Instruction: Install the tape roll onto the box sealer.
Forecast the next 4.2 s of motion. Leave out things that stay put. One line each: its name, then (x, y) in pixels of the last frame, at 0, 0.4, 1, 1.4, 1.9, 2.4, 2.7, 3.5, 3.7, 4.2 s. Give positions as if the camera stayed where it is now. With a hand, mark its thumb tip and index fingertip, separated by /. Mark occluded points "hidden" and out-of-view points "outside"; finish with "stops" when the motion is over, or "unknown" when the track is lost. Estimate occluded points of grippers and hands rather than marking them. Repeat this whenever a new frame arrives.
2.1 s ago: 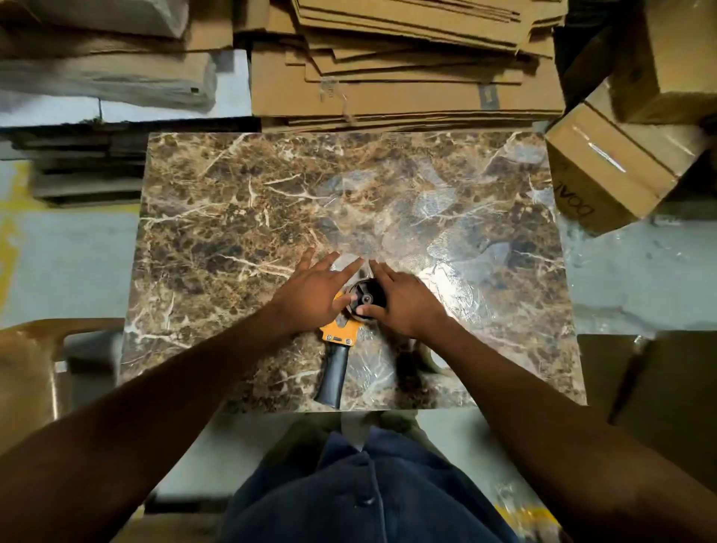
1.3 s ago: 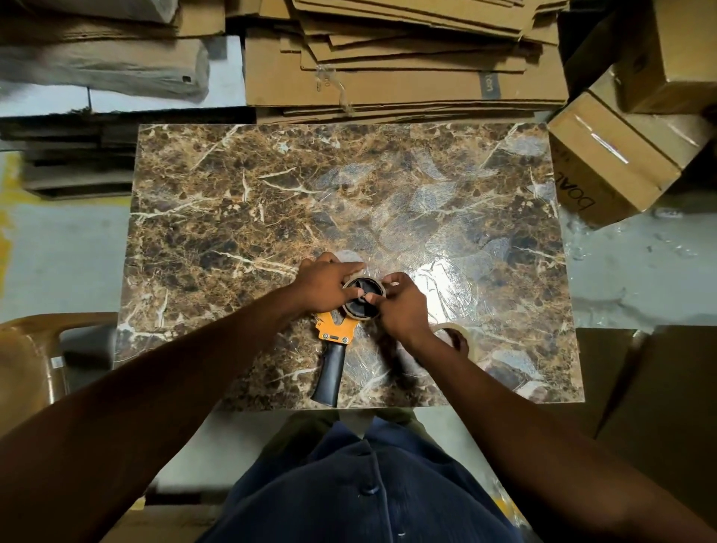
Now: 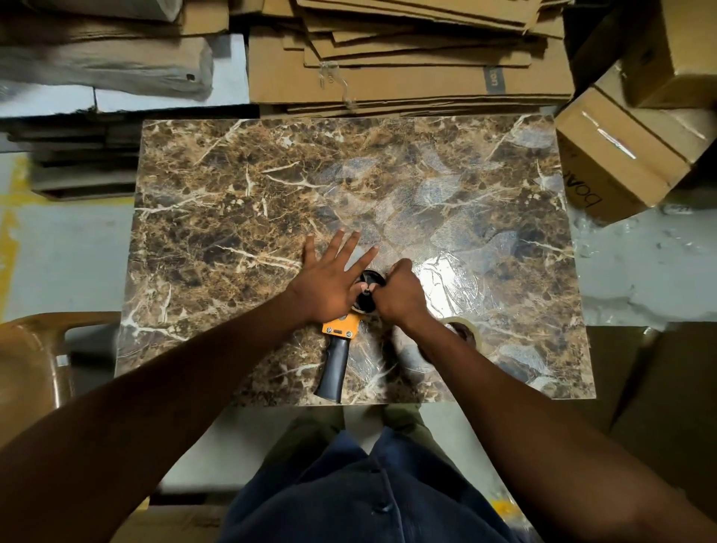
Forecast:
empty cardboard tape core: (369, 291) (368, 289) (367, 290) (364, 293) (384, 269) (418, 270) (425, 270) stops
roll of clear packing tape: (453, 340) (453, 340) (453, 340) (453, 340) (453, 340) (453, 340) (453, 340) (454, 346) (452, 344) (384, 299)
left hand: (364, 283)/(372, 245) (360, 284)/(364, 258) (363, 284)/(347, 271) (364, 284)/(344, 280) (392, 251)/(382, 246) (423, 250)/(412, 255) (427, 256)/(425, 237) (439, 363)/(445, 310) (437, 363)/(442, 309) (368, 320)/(373, 262)
right hand: (375, 285)/(393, 274) (376, 285)/(393, 275) (377, 286)/(395, 237) (374, 285)/(388, 234) (388, 254)/(414, 208) (430, 258)/(440, 254) (437, 264)/(450, 251) (450, 377)/(462, 311) (449, 371)/(459, 310) (389, 328)/(390, 261)

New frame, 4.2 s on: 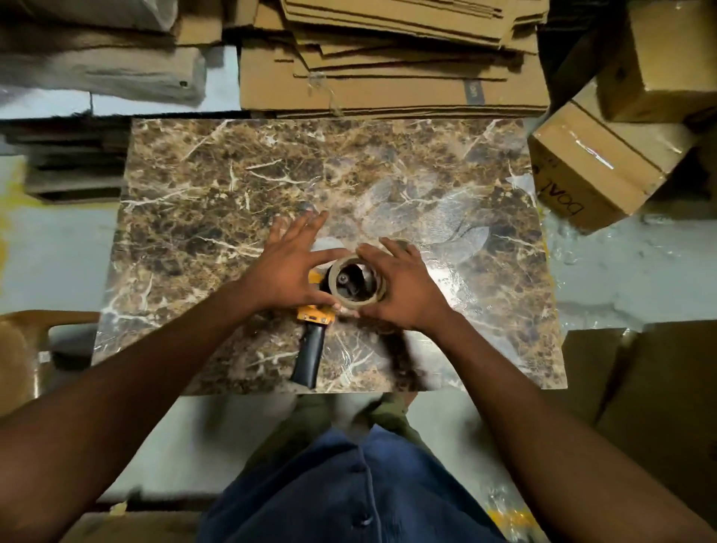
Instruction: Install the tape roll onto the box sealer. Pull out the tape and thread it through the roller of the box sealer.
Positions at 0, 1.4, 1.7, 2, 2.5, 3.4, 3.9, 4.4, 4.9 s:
roll of clear packing tape: (355, 282) (346, 281) (341, 278) (341, 278) (340, 276) (352, 287) stops
left hand: (340, 303)/(348, 249) (335, 300)/(342, 250) (312, 284)/(322, 240) (289, 282)/(291, 271) (306, 283)/(305, 260) (330, 313)/(322, 306) (334, 311)/(321, 307) (329, 308)/(322, 303) (326, 309)/(325, 309)
right hand: (360, 311)/(363, 248) (346, 309)/(352, 249) (335, 303)/(360, 254) (344, 293)/(366, 259) (322, 282)/(314, 256) (372, 284)/(350, 267) (369, 287)/(366, 275) (366, 291)/(369, 277) (352, 307)/(363, 278)

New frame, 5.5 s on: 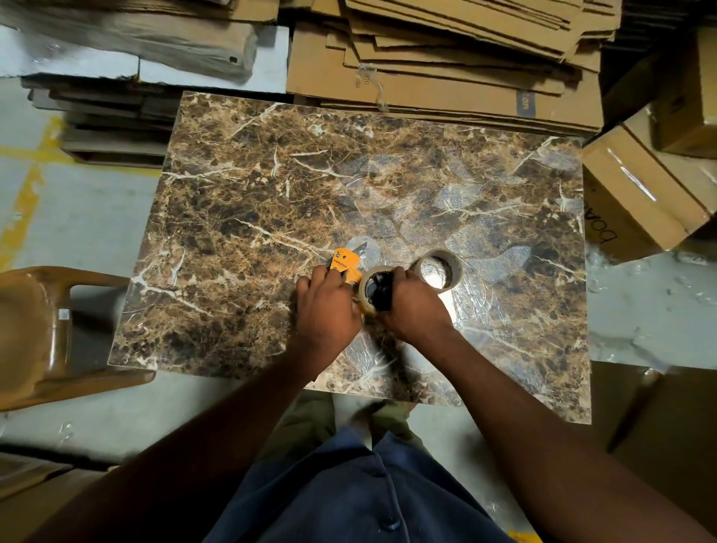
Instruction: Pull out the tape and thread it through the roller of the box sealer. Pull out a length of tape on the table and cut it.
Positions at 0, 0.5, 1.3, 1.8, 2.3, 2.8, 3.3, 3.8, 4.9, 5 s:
orange tape dispenser with black handle: (347, 307) (349, 305) (347, 305) (341, 305) (351, 310) (351, 311) (351, 310) (358, 311) (345, 228) (347, 217)
roll of clear packing tape: (382, 291) (383, 289) (379, 291) (377, 292) (390, 282) (390, 284) (393, 284) (391, 287) (378, 193) (372, 177)
left hand: (350, 309)/(342, 299) (355, 306)/(350, 304) (337, 295)/(338, 299) (306, 284)/(308, 280) (311, 272)/(313, 275) (303, 279)/(307, 274) (310, 268)/(314, 265) (317, 245)/(319, 235) (271, 192)/(276, 183) (270, 206)/(274, 171)
right hand: (374, 308)/(397, 279) (365, 305)/(398, 277) (346, 292)/(340, 247) (364, 313)/(347, 250) (336, 319)/(342, 254) (316, 305)/(346, 258) (330, 290)/(348, 255) (329, 345)/(339, 361) (321, 253)/(324, 266) (332, 242)/(335, 258)

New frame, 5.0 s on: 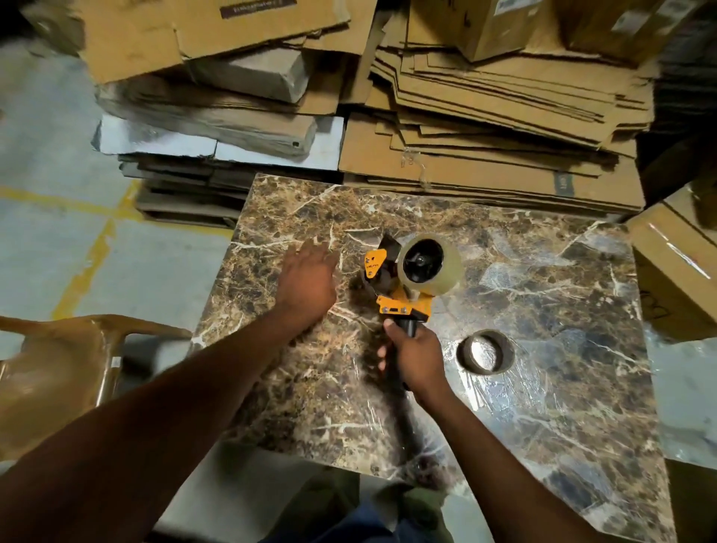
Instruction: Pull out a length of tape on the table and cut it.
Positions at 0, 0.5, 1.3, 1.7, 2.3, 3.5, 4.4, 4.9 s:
orange tape dispenser with black handle: (403, 298) (373, 275) (389, 274) (393, 294) (392, 297) (426, 377) (426, 371) (448, 416)
roll of clear packing tape: (429, 263) (366, 241) (388, 242) (398, 266) (392, 271) (415, 344) (411, 338) (434, 379)
left hand: (327, 281)/(334, 249) (335, 285)/(334, 284) (358, 255)/(359, 260) (365, 261)/(364, 257) (361, 265)/(366, 254) (368, 260)/(375, 240) (381, 329)/(400, 298) (399, 323)/(400, 299)
right hand: (387, 322)/(389, 337) (374, 292)/(388, 299) (388, 295)/(402, 304) (391, 313)/(406, 323) (391, 317)/(408, 326) (444, 412)/(447, 404) (443, 410)/(452, 403) (457, 458)/(465, 459)

